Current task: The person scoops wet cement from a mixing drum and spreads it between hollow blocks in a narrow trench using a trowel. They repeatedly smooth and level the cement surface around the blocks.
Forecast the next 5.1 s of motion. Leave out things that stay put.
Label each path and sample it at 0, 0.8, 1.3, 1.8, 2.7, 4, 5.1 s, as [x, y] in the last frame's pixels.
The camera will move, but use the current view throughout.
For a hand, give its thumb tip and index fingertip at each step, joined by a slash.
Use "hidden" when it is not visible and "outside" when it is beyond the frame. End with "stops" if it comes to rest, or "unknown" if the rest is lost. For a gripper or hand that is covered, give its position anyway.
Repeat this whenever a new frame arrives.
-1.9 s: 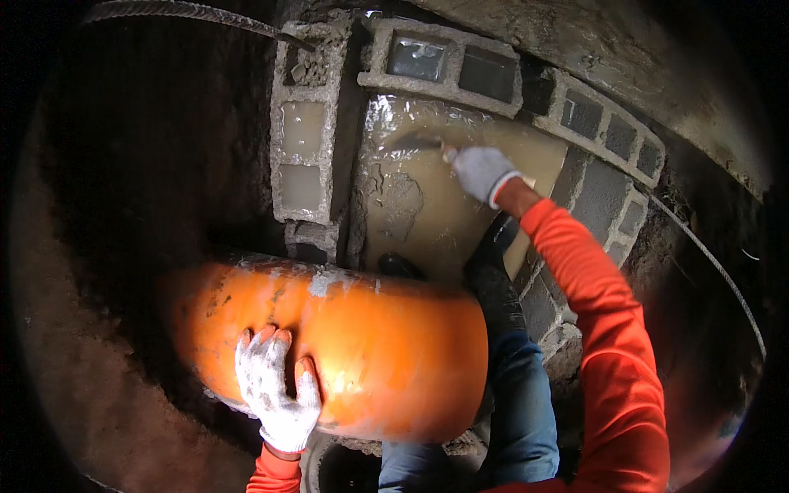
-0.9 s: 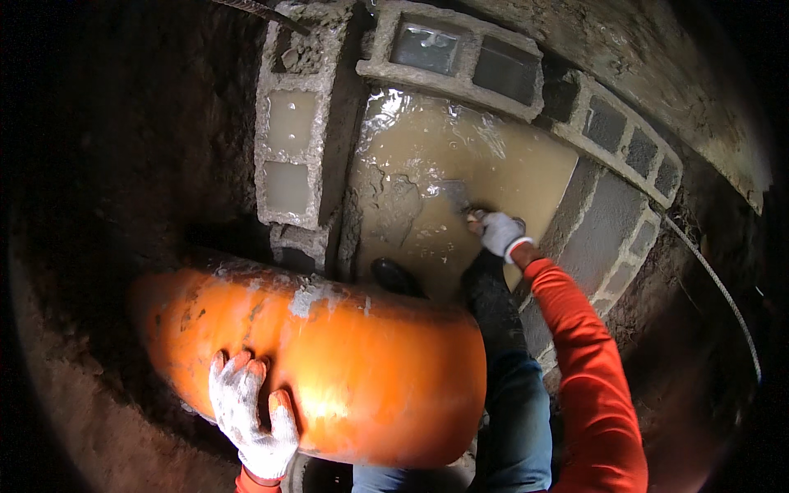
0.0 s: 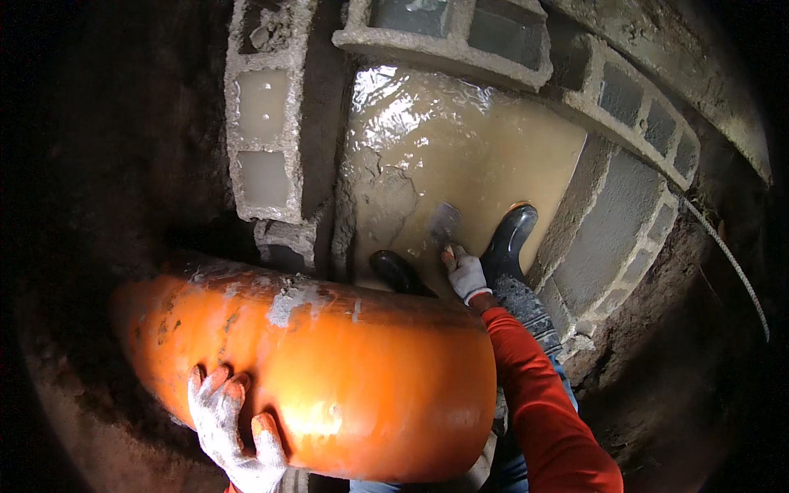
wooden-handled trowel: [444, 234] [445, 261] [404, 215] [413, 203] [625, 189] [677, 177] [502, 228]
left hand: [252, 419]/[233, 380] [252, 417]/[229, 380] [256, 417]/[237, 379] [263, 414]/[241, 377] [559, 290]/[508, 214] [317, 380]/[277, 346] [269, 437]/[224, 400]
right hand: [444, 254]/[451, 247] [440, 270]/[444, 263] [404, 228]/[412, 219] [404, 211]/[430, 218] [630, 214]/[636, 228] [667, 223]/[677, 219] [530, 306]/[537, 282]

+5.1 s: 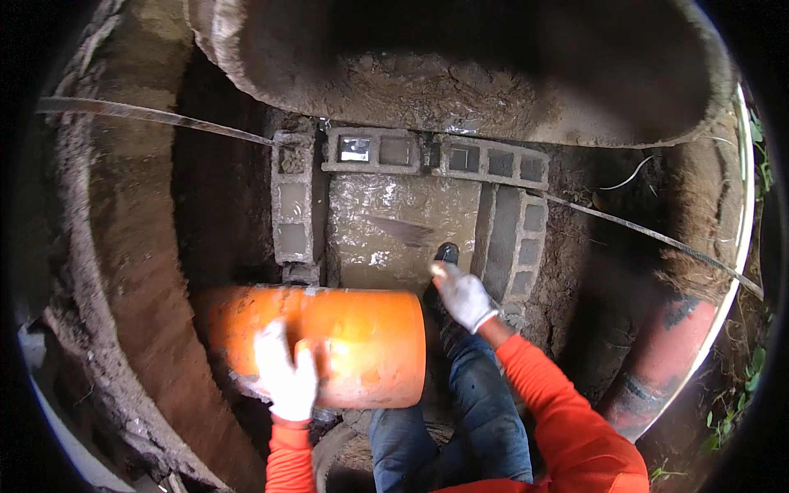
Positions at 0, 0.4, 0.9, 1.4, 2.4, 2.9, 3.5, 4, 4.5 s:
wooden-handled trowel: [417, 242] [460, 229] [430, 226] [420, 231] [495, 207] [511, 187] [506, 173] [476, 148] [458, 156]
left hand: [309, 343]/[287, 319] [289, 350]/[274, 324] [284, 358]/[272, 332] [283, 362]/[270, 335] [465, 199]/[434, 179] [476, 188]/[449, 169] [422, 288]/[411, 264] [378, 317]/[358, 291] [427, 160]/[433, 164]
right hand: [442, 277]/[447, 267] [463, 240]/[470, 250] [434, 231]/[439, 235] [420, 234]/[425, 247] [499, 237]/[500, 249] [510, 217]/[507, 224] [534, 200]/[526, 176] [510, 164]/[502, 148] [493, 166]/[489, 157]

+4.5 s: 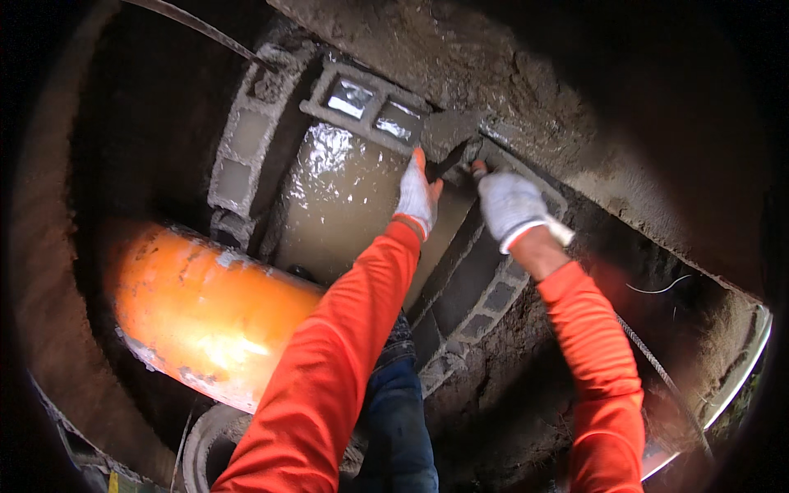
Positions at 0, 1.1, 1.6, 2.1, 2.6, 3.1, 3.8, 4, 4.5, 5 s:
wooden-handled trowel: [461, 158] [506, 106] [474, 158] [518, 145] [474, 135] [472, 139] [443, 147] [458, 134] [409, 225] [425, 187]
left hand: [421, 147]/[425, 154] [405, 151]/[412, 157] [405, 147]/[424, 148] [406, 143]/[430, 146] [409, 138]/[421, 151] [381, 197]/[385, 191] [212, 341]/[193, 306] [219, 334]/[201, 300] [318, 293]/[310, 253] [227, 345]/[222, 313]
right hand: [499, 188]/[497, 174] [546, 159]/[537, 144] [526, 201]/[517, 185] [571, 197]/[562, 180] [535, 169]/[529, 158] [523, 173]/[521, 172] [481, 172]/[487, 172] [490, 163]/[493, 163] [400, 254]/[402, 260] [410, 195]/[413, 206]

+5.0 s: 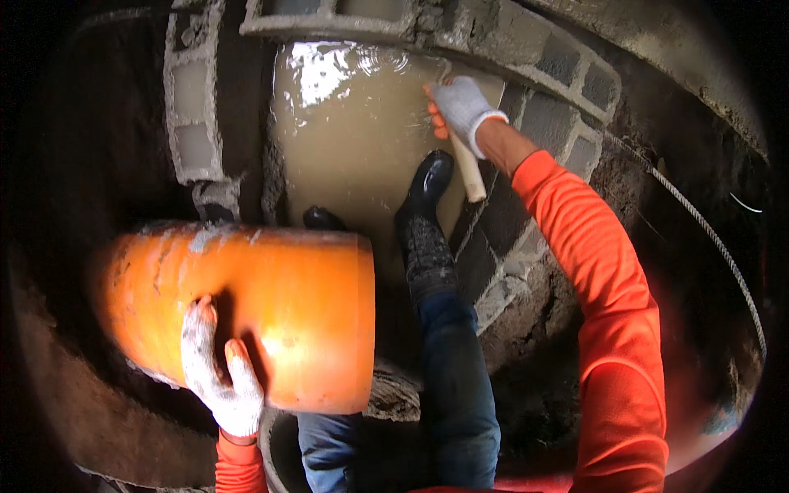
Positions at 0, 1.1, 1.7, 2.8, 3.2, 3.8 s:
wooden-handled trowel: [444, 74] [482, 112] [578, 114] [530, 48] [542, 24] [554, 28]
left hand: [229, 343]/[211, 307] [242, 332]/[222, 301] [497, 121]/[457, 81] [425, 34]/[396, 4] [445, 54]/[451, 12] [428, 60]/[441, 28]
right hand: [428, 87]/[434, 101] [475, 132]/[461, 141] [571, 137]/[551, 147] [568, 93]/[567, 83] [593, 69]/[598, 63] [596, 78]/[607, 71]

